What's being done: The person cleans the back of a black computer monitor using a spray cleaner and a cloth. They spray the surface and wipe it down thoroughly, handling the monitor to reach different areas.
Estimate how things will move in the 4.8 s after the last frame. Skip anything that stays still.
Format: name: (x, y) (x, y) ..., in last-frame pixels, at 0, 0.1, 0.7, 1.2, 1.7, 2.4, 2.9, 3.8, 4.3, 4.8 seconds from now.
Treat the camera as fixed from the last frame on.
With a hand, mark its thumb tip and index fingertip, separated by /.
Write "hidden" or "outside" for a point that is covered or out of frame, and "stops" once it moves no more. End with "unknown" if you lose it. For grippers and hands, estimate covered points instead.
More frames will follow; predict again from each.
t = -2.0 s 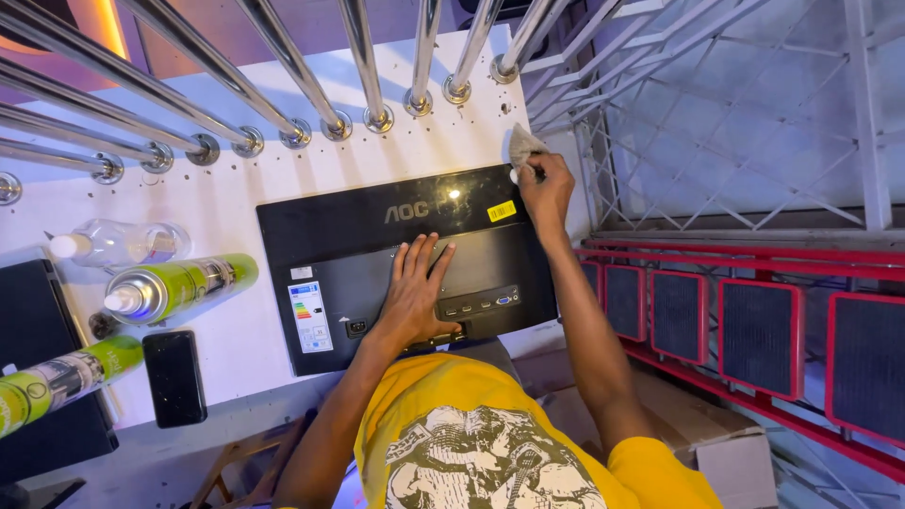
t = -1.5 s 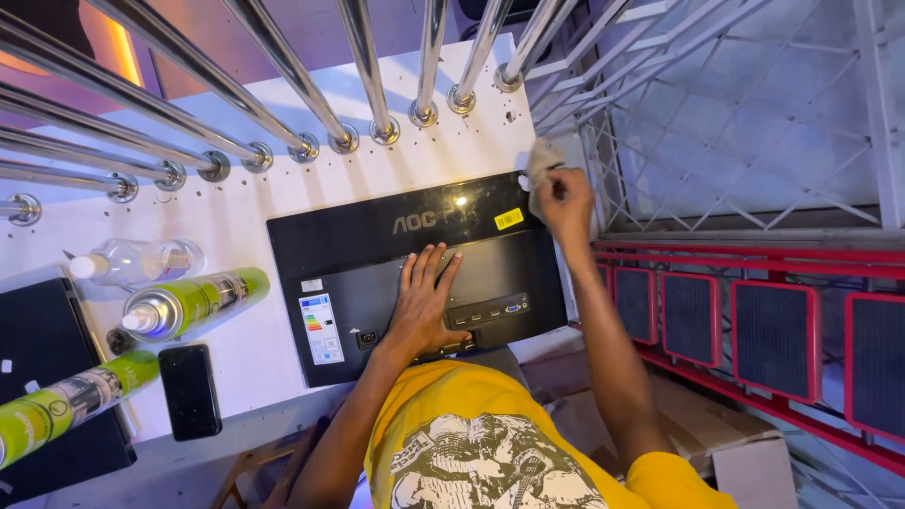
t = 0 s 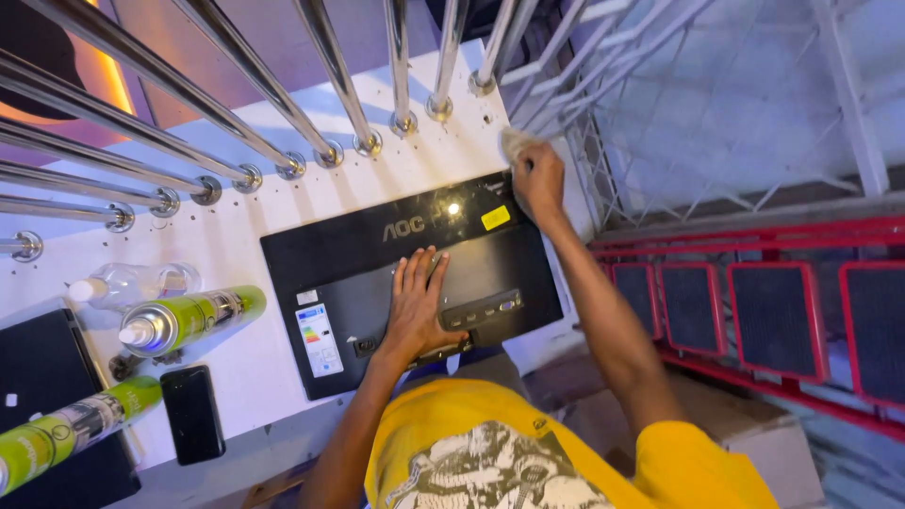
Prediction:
grey cleaning cloth: (518, 147) (498, 162) (505, 153) (503, 153) (505, 153) (508, 151) (506, 159) (511, 163) (502, 158) (503, 158)
right hand: (520, 161)/(521, 159) (503, 175)/(501, 172) (516, 167)/(517, 163) (511, 162)/(514, 160) (517, 165)/(517, 160) (515, 167)/(518, 164) (517, 173)/(518, 169) (509, 173)/(520, 168) (506, 172)/(515, 166) (507, 167)/(512, 159)

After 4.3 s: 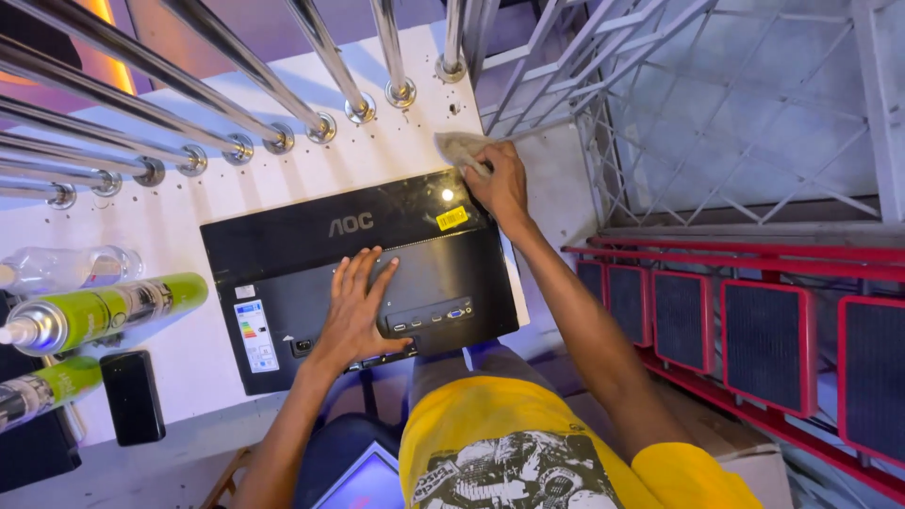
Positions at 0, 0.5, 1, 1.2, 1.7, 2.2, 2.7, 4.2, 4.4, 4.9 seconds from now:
grey cleaning cloth: (464, 153) (468, 152) (464, 154) (458, 152) (474, 154) (452, 155) (484, 166) (461, 177) (489, 227) (463, 217)
right hand: (467, 169)/(477, 163) (472, 163)/(479, 154) (469, 165)/(476, 157) (464, 166)/(472, 152) (478, 163)/(484, 154) (456, 170)/(458, 158) (489, 178)/(492, 168) (473, 187)/(470, 172) (497, 247)/(491, 237) (466, 225)/(468, 226)

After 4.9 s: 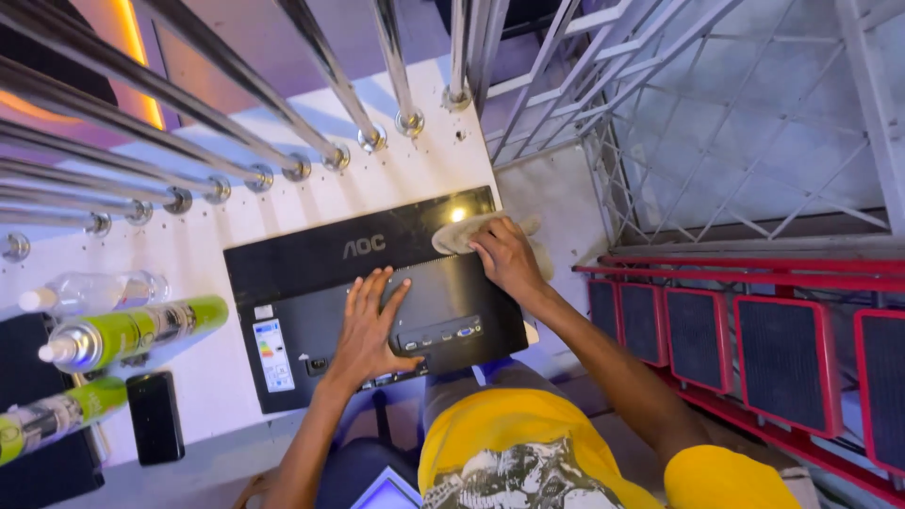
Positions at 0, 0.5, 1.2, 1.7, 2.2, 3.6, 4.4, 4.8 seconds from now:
grey cleaning cloth: (468, 235) (464, 187) (471, 179) (475, 174) (478, 167) (499, 235) (511, 259) (492, 257)
right hand: (472, 242)/(474, 243) (470, 200)/(475, 199) (470, 197)/(477, 196) (471, 187)/(482, 178) (487, 180)/(492, 174) (484, 215)/(501, 206) (496, 251)/(506, 241) (474, 249)/(489, 247)

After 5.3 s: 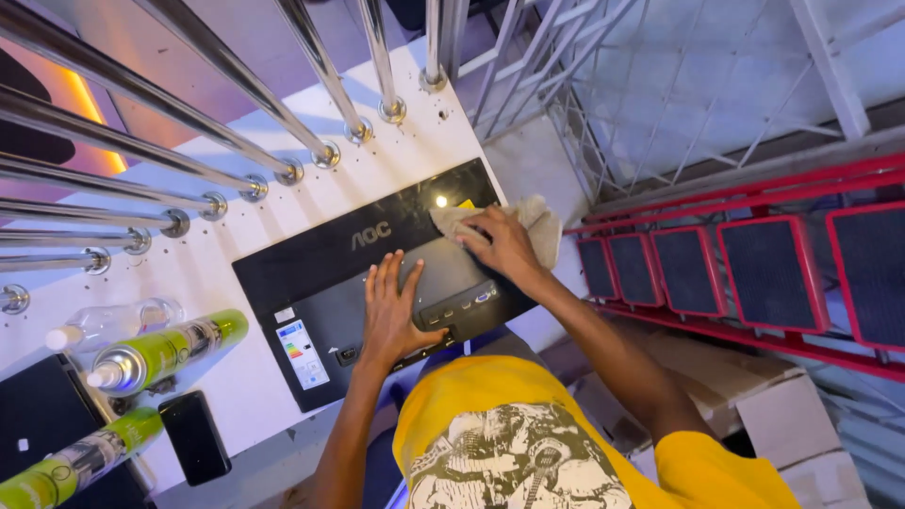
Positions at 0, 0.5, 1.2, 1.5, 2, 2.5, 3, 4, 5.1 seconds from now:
grey cleaning cloth: (509, 223) (489, 217) (536, 233) (545, 213) (561, 211) (612, 217) (561, 240) (563, 236) (586, 189)
green spray can: (172, 351) (172, 351) (172, 351) (172, 351) (178, 346) (469, 301) (513, 310) (523, 294) (155, 395)
left hand: (443, 333)/(421, 261) (443, 338)/(422, 267) (444, 339)/(421, 268) (275, 361)/(210, 386) (173, 328)/(76, 398) (497, 319)/(494, 266) (561, 289)/(554, 231) (561, 271)/(547, 213) (135, 370)/(85, 448)
right hand: (462, 237)/(464, 224) (492, 230)/(490, 212) (544, 212)/(540, 208) (568, 214)/(566, 212) (611, 202)/(577, 178) (676, 215)/(667, 181) (563, 232)/(557, 209) (595, 207)/(565, 204) (613, 167)/(590, 154)

